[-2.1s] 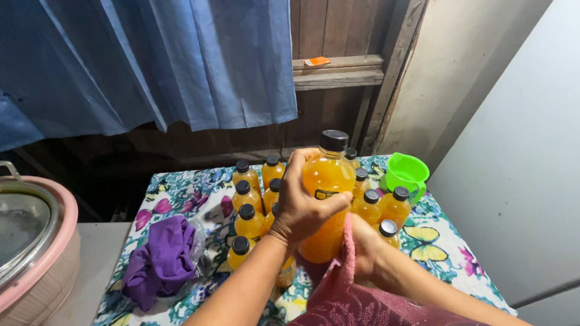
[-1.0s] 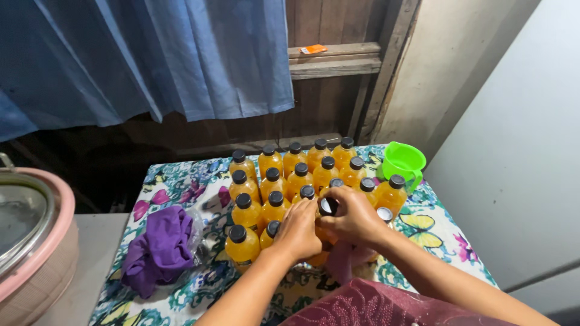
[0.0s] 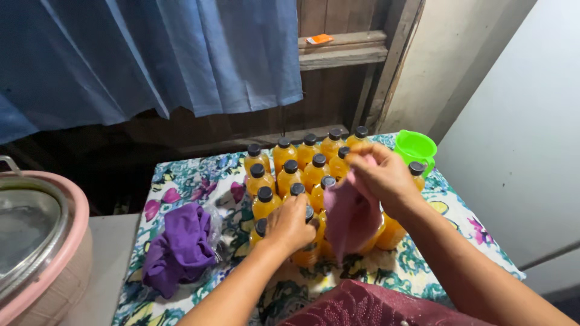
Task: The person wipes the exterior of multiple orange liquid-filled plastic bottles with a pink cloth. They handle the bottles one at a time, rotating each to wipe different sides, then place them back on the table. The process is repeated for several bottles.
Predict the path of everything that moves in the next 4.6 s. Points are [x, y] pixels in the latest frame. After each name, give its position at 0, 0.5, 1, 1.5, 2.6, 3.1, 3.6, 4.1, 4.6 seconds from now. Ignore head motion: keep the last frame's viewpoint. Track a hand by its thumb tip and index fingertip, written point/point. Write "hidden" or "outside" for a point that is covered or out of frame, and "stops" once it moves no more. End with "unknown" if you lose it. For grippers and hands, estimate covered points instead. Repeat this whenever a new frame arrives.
pink cloth: [351, 213] [326, 191] [309, 267] [325, 242] [336, 208] [325, 276] [328, 266] [321, 276] [334, 262]
orange juice bottle with black cap: [306, 239] [285, 235] hidden [282, 212] [304, 255] [304, 245] [308, 244] [302, 240] [293, 241]
left hand: [310, 222]/[304, 204] [322, 188]/[304, 185] [335, 173]/[318, 158] [327, 180]/[278, 156] [335, 194]/[299, 172] [336, 193]/[297, 168] [340, 194]/[301, 170] [338, 197]/[302, 162] [333, 196]/[299, 162]
right hand: [351, 158]/[350, 154] [334, 191]/[317, 185] [336, 206]/[316, 210] [334, 193]/[331, 181] [333, 165]/[305, 175] [328, 196]/[305, 198] [331, 182]/[305, 182] [316, 220]/[311, 228] [326, 187]/[304, 189]

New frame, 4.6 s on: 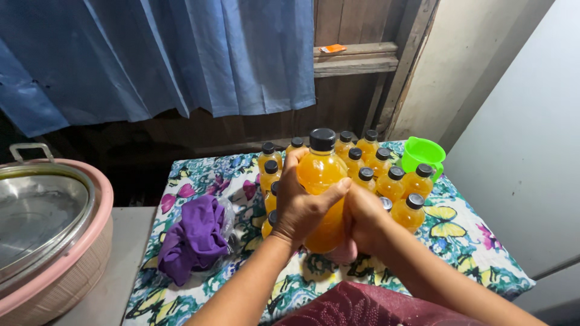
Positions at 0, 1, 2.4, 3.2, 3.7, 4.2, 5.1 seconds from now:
pink cloth: [344, 250] [334, 249] [362, 241] [350, 259] [298, 168] [288, 250] [266, 256]
orange juice bottle with black cap: [323, 190] [303, 190] [310, 219] [305, 232] [306, 242] stops
orange juice bottle with black cap: [270, 226] [270, 226] [270, 226] [277, 233] [256, 199] [244, 179] [245, 174]
left hand: [346, 182]/[315, 151] [326, 185]/[301, 160] [335, 235]/[308, 194] [292, 225]/[278, 216] [271, 175]/[261, 166] [260, 142]/[249, 142] [277, 150]/[253, 130]
right hand: [338, 180]/[317, 181] [327, 176]/[311, 176] [320, 200]/[322, 186] [308, 221]/[313, 206] [310, 132]/[297, 127] [287, 180]/[274, 191] [282, 184]/[262, 196]

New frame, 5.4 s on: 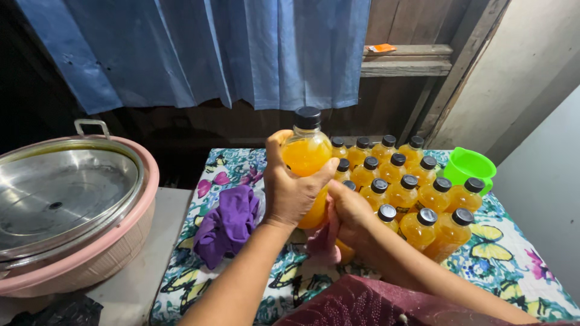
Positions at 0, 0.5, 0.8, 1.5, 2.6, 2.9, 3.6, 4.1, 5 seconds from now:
pink cloth: [326, 235] [342, 215] [309, 259] [357, 157] [345, 252] [341, 257] [339, 258] [299, 232] [323, 235]
orange juice bottle with black cap: [307, 168] [321, 181] [322, 167] [337, 190] [309, 224] [307, 227] [302, 227] [300, 232] [300, 232]
purple cloth with clear plastic bag: [228, 223] [228, 223] [228, 223] [228, 223] [228, 223] [228, 223] [221, 214] [186, 233] [138, 238]
left hand: [336, 160]/[297, 135] [347, 175]/[312, 145] [345, 166]/[315, 133] [363, 197]/[329, 154] [326, 238]/[310, 201] [294, 238]/[291, 203] [239, 260]/[247, 229] [221, 245]/[219, 244] [291, 240]/[285, 222]
right hand: [324, 179]/[310, 183] [339, 141]/[316, 147] [317, 195]/[299, 202] [363, 122]/[344, 133] [310, 217]/[310, 193] [308, 220]/[310, 198] [302, 212]/[309, 193] [271, 200]/[275, 184] [304, 184]/[310, 179]

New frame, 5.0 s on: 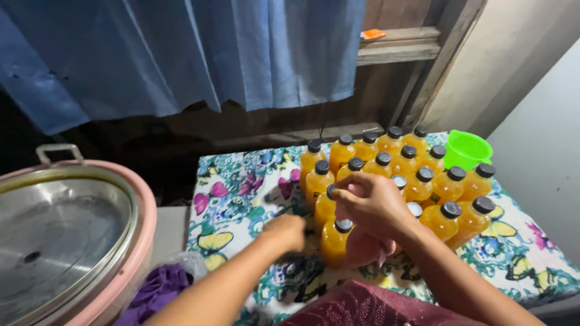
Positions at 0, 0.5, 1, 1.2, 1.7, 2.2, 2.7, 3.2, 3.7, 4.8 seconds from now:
pink cloth: [364, 248] [383, 228] [338, 222] [326, 255] [314, 265] [333, 263] [312, 262] [323, 258] [383, 230] [351, 251]
orange juice bottle with black cap: [369, 238] [369, 238] [369, 238] [369, 238] [369, 238] [369, 238] [369, 238] [369, 238] [369, 238] [318, 229]
orange juice bottle with black cap: [336, 243] [334, 238] [320, 212] [316, 207] [324, 191] [296, 223] [273, 220] [266, 210] [265, 211] [246, 215]
left hand: [313, 249]/[302, 229] [340, 230]/[328, 224] [327, 196]/[315, 190] [323, 181]/[315, 172] [352, 201]/[319, 151] [332, 229]/[311, 190] [296, 220]/[275, 189] [280, 216]/[260, 183] [280, 217]/[262, 188] [342, 249]/[329, 197]
right hand: [336, 195]/[338, 188] [363, 175]/[363, 176] [328, 177]/[313, 183] [315, 203]/[299, 213] [317, 211]/[304, 220] [297, 185]/[298, 177] [306, 198]/[300, 215] [312, 235]/[314, 242] [376, 176]/[382, 175] [323, 196]/[329, 189]

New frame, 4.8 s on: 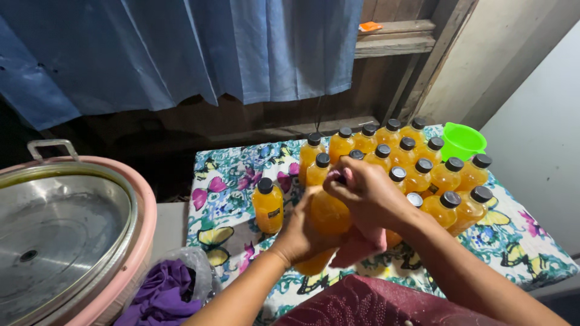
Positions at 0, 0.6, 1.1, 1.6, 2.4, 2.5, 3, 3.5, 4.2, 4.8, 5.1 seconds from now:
pink cloth: [361, 243] [379, 189] [379, 198] [374, 197] [331, 231] [321, 248] [328, 242] [320, 255] [324, 233] [310, 253] [322, 249]
orange juice bottle with black cap: [324, 222] [316, 200] [325, 202] [326, 203] [312, 170] [311, 170] [307, 184] [310, 188] [299, 203] [274, 229] [270, 230]
left hand: [352, 240]/[336, 190] [343, 212]/[316, 166] [351, 220]/[330, 172] [352, 217]/[330, 169] [335, 164]/[312, 138] [333, 162]/[309, 137] [326, 177]/[304, 154] [327, 180]/[309, 160] [319, 205]/[295, 175] [288, 236]/[268, 210] [284, 238]/[262, 213]
right hand: [331, 188]/[337, 181] [350, 147]/[366, 162] [342, 173]/[324, 148] [343, 172]/[332, 150] [341, 157]/[319, 167] [337, 170]/[313, 186] [324, 185]/[315, 202] [315, 187]/[299, 202] [319, 175]/[306, 184] [321, 236]/[311, 240] [327, 234]/[321, 242]

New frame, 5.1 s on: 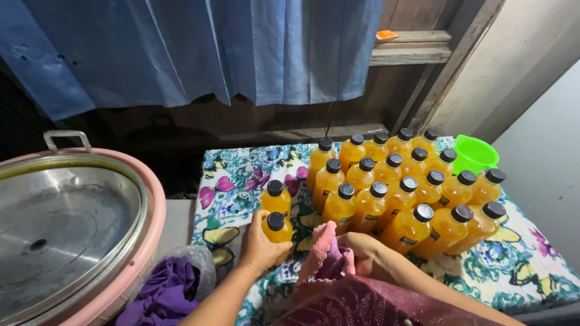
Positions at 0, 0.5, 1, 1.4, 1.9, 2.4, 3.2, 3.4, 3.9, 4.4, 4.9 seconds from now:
pink cloth: [326, 255] [338, 260] [421, 213] [520, 206] [473, 198] [411, 199] [392, 234] [391, 231] [370, 225] [395, 232] [400, 226]
orange juice bottle with black cap: [408, 232] [408, 232] [408, 232] [432, 231] [444, 239] [442, 248] [462, 206] [433, 205] [339, 213] [322, 204] [330, 202]
left hand: [290, 243]/[269, 216] [294, 243]/[269, 213] [364, 207]/[358, 195] [428, 251]/[398, 207] [437, 239]/[411, 217] [430, 238]/[408, 211] [442, 212]/[406, 178] [417, 215]/[388, 184] [339, 217]/[316, 189] [321, 212]/[303, 191] [321, 210]/[296, 180]
right hand: [332, 241]/[326, 248] [339, 222]/[337, 238] [434, 168]/[425, 177] [553, 164]/[538, 168] [509, 161]/[485, 166] [415, 174]/[402, 176] [392, 205]/[382, 195] [393, 193]/[379, 192] [381, 207]/[377, 207] [407, 218]/[408, 218] [415, 207]/[407, 208]

